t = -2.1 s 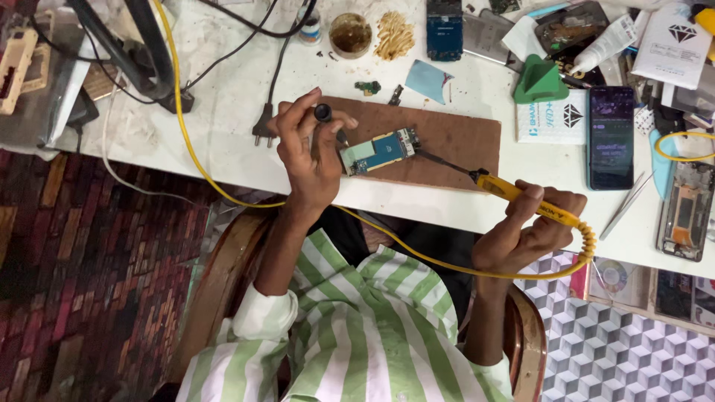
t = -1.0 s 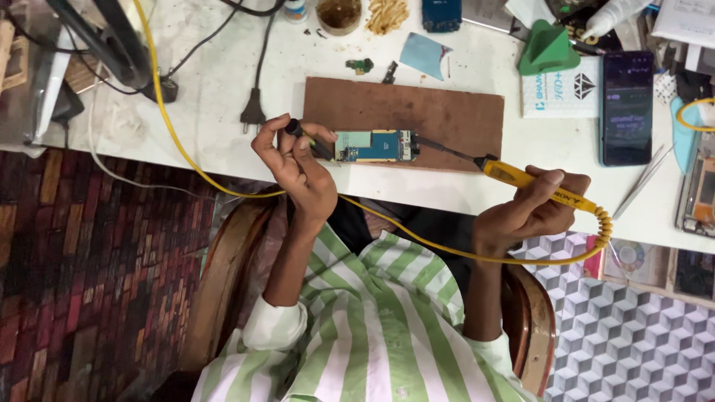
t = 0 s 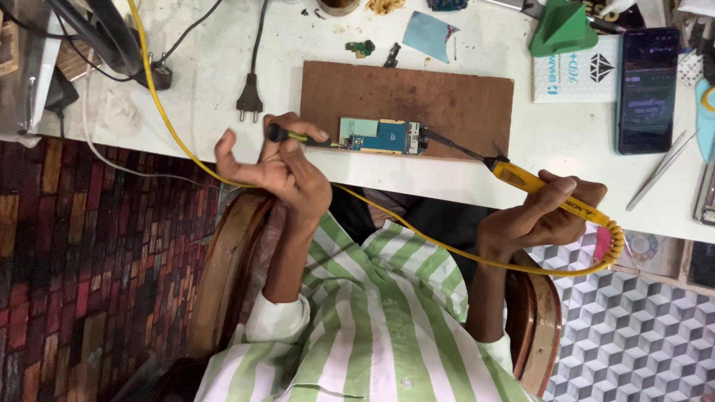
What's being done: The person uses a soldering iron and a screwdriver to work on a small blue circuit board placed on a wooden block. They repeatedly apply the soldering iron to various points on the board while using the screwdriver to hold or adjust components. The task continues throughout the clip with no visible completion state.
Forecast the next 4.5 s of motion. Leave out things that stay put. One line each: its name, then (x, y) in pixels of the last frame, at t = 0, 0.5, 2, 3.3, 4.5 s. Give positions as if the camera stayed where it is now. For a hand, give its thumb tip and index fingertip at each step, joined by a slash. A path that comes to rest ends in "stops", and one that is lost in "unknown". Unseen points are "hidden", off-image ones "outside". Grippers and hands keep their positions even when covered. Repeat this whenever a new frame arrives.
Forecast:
yellow soldering iron: (516, 176) (517, 181) (517, 182) (471, 23) (468, 29)
black and green screwdriver: (302, 137) (320, 134) (302, 123) (300, 129) (296, 122)
left hand: (286, 132)/(238, 128) (311, 124)/(277, 122) (294, 116)/(264, 119) (295, 128)/(271, 135) (292, 120)/(267, 122)
right hand: (574, 185)/(542, 189) (571, 190)/(547, 190) (574, 192)/(541, 191) (501, 25)/(487, 19) (502, 30)/(489, 28)

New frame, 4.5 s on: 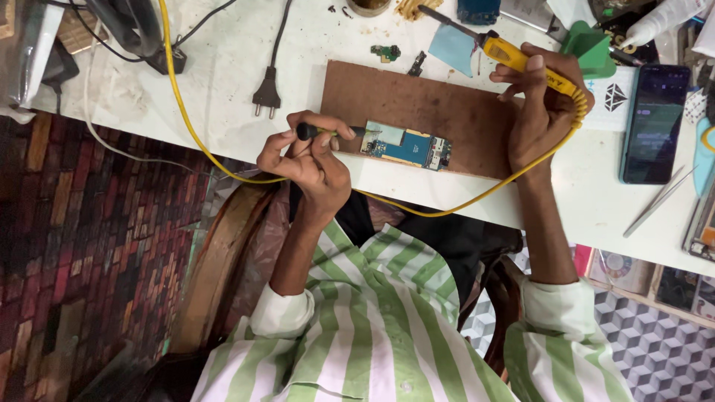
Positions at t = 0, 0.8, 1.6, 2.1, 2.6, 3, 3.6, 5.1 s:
yellow soldering iron: (505, 53) (501, 54) (504, 52) (502, 57) (503, 52) (504, 50) (502, 50) (573, 206)
black and green screwdriver: (328, 131) (329, 132) (329, 132) (328, 132) (328, 133) (329, 131) (328, 132) (326, 161)
left hand: (323, 128)/(301, 130) (322, 130)/(300, 131) (323, 127)/(304, 130) (322, 130)/(304, 132) (321, 130)/(304, 132) (323, 130)/(304, 131) (322, 128)/(303, 129) (311, 159)/(290, 165)
right hand: (540, 59)/(525, 53) (535, 58)/(520, 53) (540, 55)/(524, 49) (538, 57)/(522, 55) (542, 54)/(525, 50) (544, 50)/(526, 48) (539, 53)/(524, 48) (618, 220)/(581, 213)

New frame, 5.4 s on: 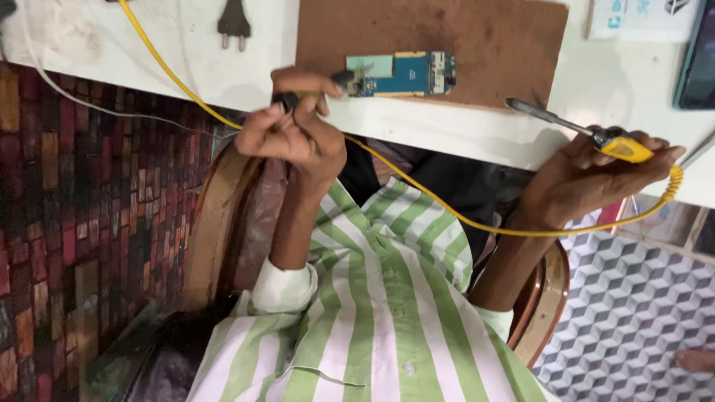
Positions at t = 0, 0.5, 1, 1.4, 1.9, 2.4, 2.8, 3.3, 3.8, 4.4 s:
yellow soldering iron: (620, 146) (620, 154) (595, 148) (598, 147) (607, 146) (616, 139) (616, 142) (593, 141) (576, 139) (617, 89)
black and green screwdriver: (313, 92) (294, 113) (308, 101) (350, 132) (387, 104) (372, 125) (398, 85) (392, 101) (396, 91) (427, 27)
small blue circuit board: (400, 75) (402, 75) (405, 79) (406, 71) (407, 75) (417, 66) (423, 65) (425, 65) (417, 64) (434, 43)
left hand: (302, 91)/(280, 104) (280, 119)/(253, 122) (295, 105)/(279, 119) (338, 136)/(319, 158) (370, 110)/(351, 119) (355, 119)/(327, 136) (376, 82)/(361, 100) (375, 95)/(348, 112) (382, 83)/(352, 105) (424, 30)/(392, 49)
right hand: (675, 166)/(640, 150) (667, 172)/(639, 160) (656, 168)/(622, 151) (664, 160)/(613, 157) (670, 157)/(625, 154) (677, 145)/(625, 148) (675, 156)/(627, 153) (663, 154)/(621, 149) (658, 152)/(609, 152) outside/(649, 110)

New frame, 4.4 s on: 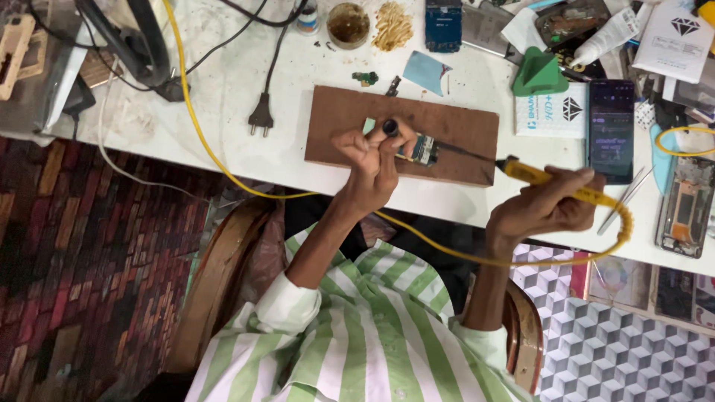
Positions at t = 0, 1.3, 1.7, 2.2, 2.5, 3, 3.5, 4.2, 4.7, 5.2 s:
yellow soldering iron: (525, 172) (520, 164) (521, 165) (530, 187) (524, 190) (522, 190) (523, 198) (538, 187) (524, 180) (528, 165)
black and green screwdriver: (394, 133) (328, 119) (323, 124) (321, 125) (321, 126) (321, 122) (324, 123) stops
left hand: (393, 135)/(373, 145) (326, 116)/(309, 125) (323, 120)/(314, 102) (321, 122)/(314, 100) (320, 125)/(311, 102) (317, 117)/(310, 93) (324, 120)/(313, 96) (318, 126)/(307, 100) stops
right hand: (594, 174)/(550, 185) (582, 157)/(542, 166) (589, 158)/(545, 165) (585, 198)/(549, 196) (578, 198)/(544, 197) (578, 193)/(539, 196) (579, 198)/(543, 199) (587, 190)/(554, 183) (570, 175)/(544, 180) (572, 155)/(551, 163)

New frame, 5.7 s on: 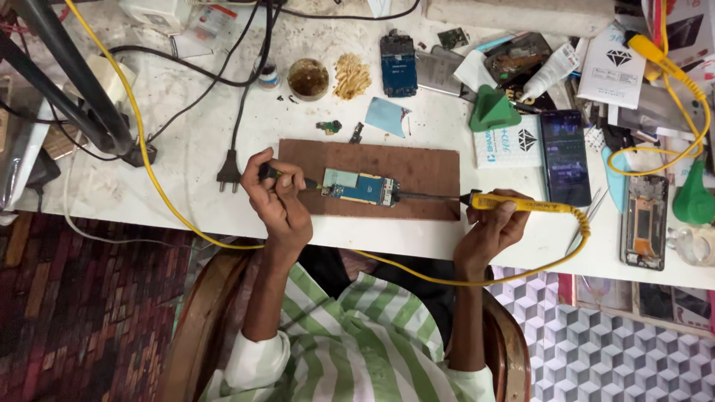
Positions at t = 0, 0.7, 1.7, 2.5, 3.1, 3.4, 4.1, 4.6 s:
yellow soldering iron: (492, 202) (490, 203) (485, 206) (497, 230) (487, 228) (483, 227) (481, 231) (491, 248)
black and green screwdriver: (288, 178) (288, 179) (284, 176) (283, 177) (286, 189) (277, 190) (292, 196) (301, 197)
left hand: (284, 176)/(272, 152) (281, 176)/(266, 150) (280, 171)/(262, 146) (281, 175)/(258, 149) (281, 194)/(255, 158) (273, 193)/(237, 165) (283, 200)/(264, 165) (302, 195)/(287, 167)
right hand: (515, 205)/(499, 197) (510, 203)/(498, 198) (501, 203)/(494, 199) (533, 234)/(512, 229) (518, 227)/(500, 228) (513, 227)/(494, 229) (510, 234)/(494, 232) (514, 262)/(514, 248)

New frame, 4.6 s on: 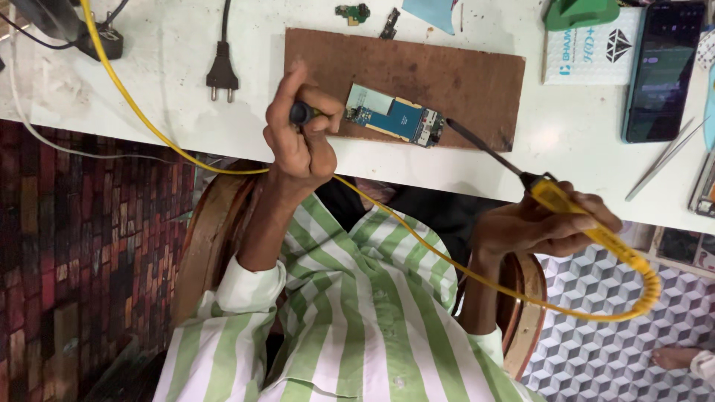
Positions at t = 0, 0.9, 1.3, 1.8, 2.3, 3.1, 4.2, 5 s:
yellow soldering iron: (553, 197) (560, 142) (550, 169) (540, 199) (537, 195) (537, 181) (557, 161) (550, 160)
black and green screwdriver: (315, 113) (383, 155) (363, 146) (275, 115) (279, 114) (280, 104) (282, 99) (277, 98)
left hand: (316, 108)/(296, 67) (379, 153)/(371, 111) (353, 142)/(337, 97) (256, 117)/(196, 78) (264, 114)/(209, 73) (266, 102)/(219, 56) (268, 94)/(226, 40) (265, 96)/(227, 45)
right hand: (584, 220)/(583, 199) (594, 165)/(566, 144) (594, 183)/(562, 169) (581, 210)/(561, 199) (581, 205)/(556, 200) (575, 194)/(556, 179) (596, 166)/(563, 159) (595, 165)/(561, 158)

